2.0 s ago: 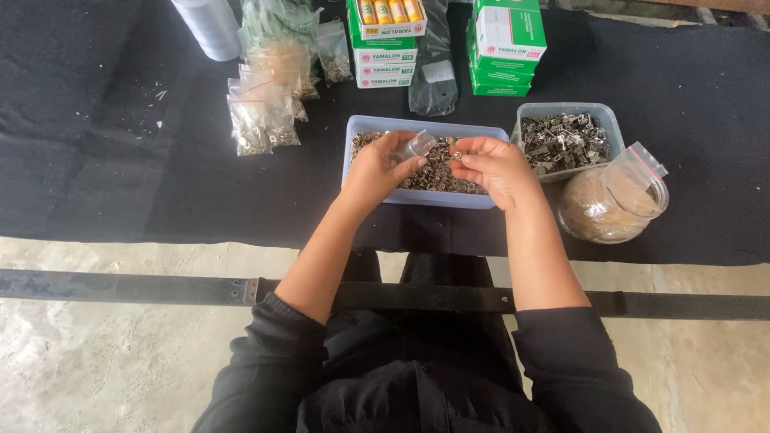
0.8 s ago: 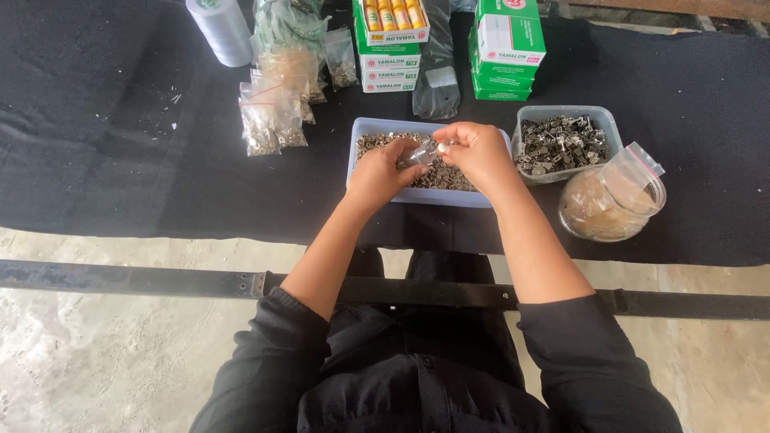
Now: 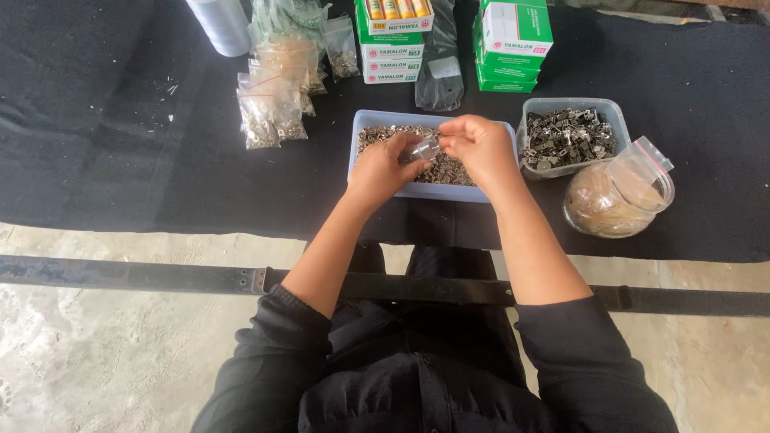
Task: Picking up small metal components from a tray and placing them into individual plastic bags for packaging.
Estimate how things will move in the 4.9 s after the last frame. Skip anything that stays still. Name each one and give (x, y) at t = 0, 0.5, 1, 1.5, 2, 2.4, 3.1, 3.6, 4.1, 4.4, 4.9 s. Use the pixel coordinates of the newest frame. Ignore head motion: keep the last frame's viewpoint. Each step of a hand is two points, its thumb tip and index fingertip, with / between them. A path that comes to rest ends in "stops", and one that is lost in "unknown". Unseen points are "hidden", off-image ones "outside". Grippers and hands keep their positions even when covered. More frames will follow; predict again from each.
small clear zip bag: (422, 148) (392, 140) (424, 189) (418, 207) (422, 193) (411, 197) (350, 189) (274, 116) (267, 109) (260, 116) (184, 101)
left hand: (427, 166)/(418, 141) (363, 121)/(402, 114) (446, 217)/(449, 191) (426, 206)/(440, 202) (414, 179)/(434, 193) (398, 183)/(419, 189) (344, 182)/(362, 181) (267, 118)/(286, 120) (256, 110)/(254, 93) (253, 133)/(226, 111) (169, 106)/(165, 91)
right hand: (454, 143)/(440, 128) (459, 146)/(454, 135) (435, 178)/(444, 183) (435, 189)/(434, 195) (429, 203)/(431, 204) (425, 208)/(429, 214) (462, 227)/(460, 223) (470, 251)/(463, 243) (469, 249)/(463, 245) stops

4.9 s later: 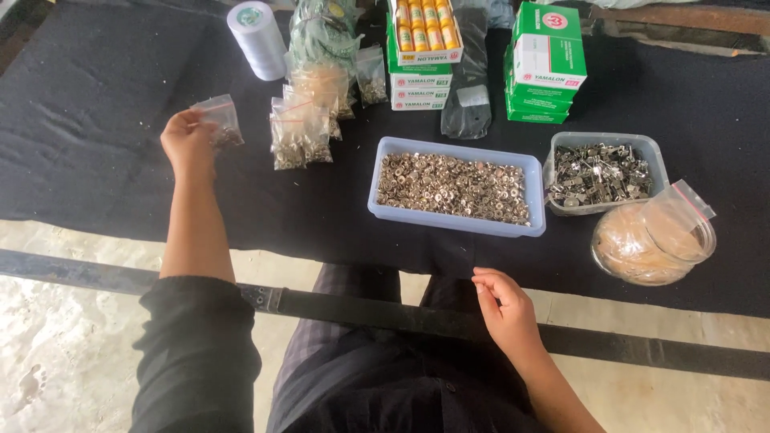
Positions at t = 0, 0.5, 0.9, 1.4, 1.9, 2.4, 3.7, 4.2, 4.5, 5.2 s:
small clear zip bag: (219, 123) (260, 99) (265, 106) (269, 107) (261, 109) stops
small clear zip bag: (677, 213) (677, 213) (677, 213) (677, 213) (677, 213) (666, 214) (447, 293) (438, 290) (433, 301) (422, 308)
left hand: (205, 127)/(203, 113) (247, 107)/(246, 92) (261, 113)/(251, 97) (264, 118)/(266, 105) (261, 122)/(251, 112) (256, 130)/(256, 116) (457, 290)/(463, 293) (449, 294)/(451, 280) (445, 311)/(449, 293) (427, 328)/(443, 310)
right hand: (479, 284)/(473, 279) (478, 286)/(469, 280) (476, 284)/(468, 277) (489, 287)/(479, 280) (716, 210)/(730, 192) (680, 209)/(684, 199) (475, 276)/(472, 261) (460, 304)/(446, 284) (444, 315)/(437, 296) (434, 326)/(420, 318)

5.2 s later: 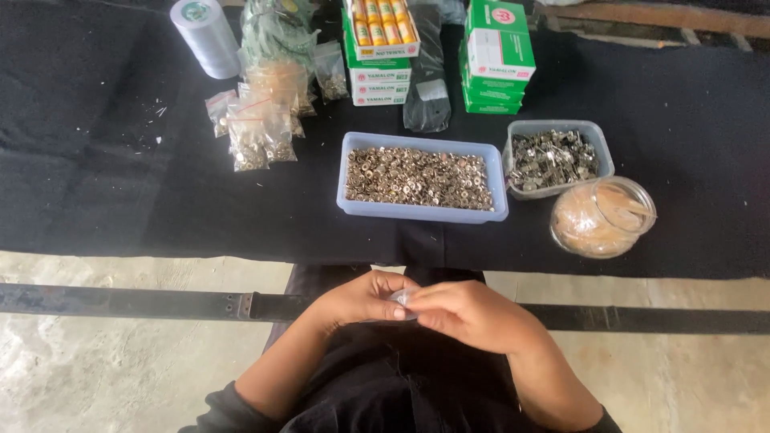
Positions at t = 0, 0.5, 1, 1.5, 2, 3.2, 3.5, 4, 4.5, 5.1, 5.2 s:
small clear zip bag: (403, 300) (396, 296) (393, 294) (382, 143) (403, 153) (412, 173) stops
handful of small metal components: hidden hidden (440, 184) (453, 169) (455, 174) (440, 171) stops
left hand: (409, 319)/(423, 301) (401, 305)/(422, 285) (399, 299)/(423, 280) (398, 159)/(386, 129) (423, 170)/(412, 138) (420, 191)/(414, 160) stops
right hand: (417, 315)/(402, 309) (404, 189)/(397, 159) (438, 193)/(433, 187) (454, 159)/(449, 152) (451, 172)/(446, 159) (439, 170)/(434, 157) (442, 166)/(437, 154) (440, 162)/(437, 152) stops

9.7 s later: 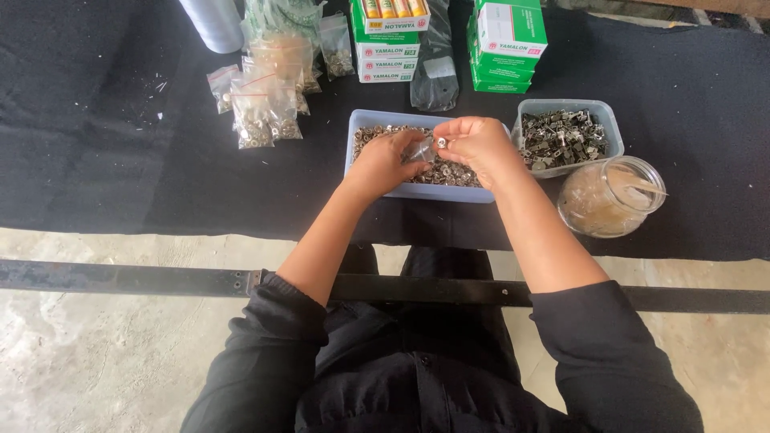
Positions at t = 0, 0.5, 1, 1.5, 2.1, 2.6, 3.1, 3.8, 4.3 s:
handful of small metal components: hidden hidden hidden hidden (445, 159) (458, 152) (465, 155) (439, 143) (436, 145)
right hand: (446, 146)/(437, 130) (443, 147)/(436, 129) (441, 145)/(433, 127) (441, 142)/(433, 128) (448, 167)/(441, 162) (462, 145)/(457, 135) (464, 139)/(456, 136) (443, 148)/(436, 132) (439, 148)/(431, 127)

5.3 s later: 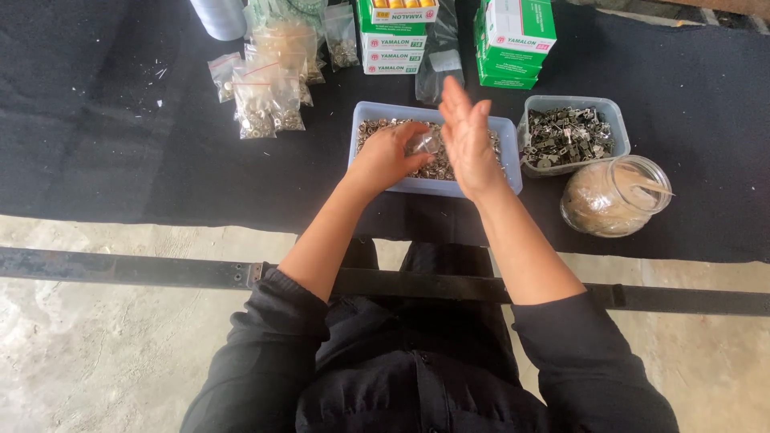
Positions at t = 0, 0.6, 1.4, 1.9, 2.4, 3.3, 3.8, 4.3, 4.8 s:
small clear zip bag: (425, 143) (397, 126) (406, 120) (415, 125) (417, 137) (417, 141) (418, 140) (411, 128) (420, 165)
handful of small metal components: hidden hidden (452, 163) (459, 140) (451, 129) (435, 129) hidden hidden hidden
left hand: (430, 160)/(426, 131) (379, 102)/(408, 88) (421, 133)/(414, 114) (427, 142)/(421, 117) (425, 157)/(419, 124) (420, 160)/(418, 130) (420, 158)/(418, 129) (428, 144)/(422, 120) (393, 128)/(430, 127)
right hand: (490, 106)/(449, 79) (457, 127)/(450, 112) (452, 161)/(449, 150) (465, 135)/(460, 127) (456, 130)/(449, 117) (442, 135)/(429, 119) (453, 86)/(437, 89) (482, 95)/(457, 88) (431, 143)/(427, 132)

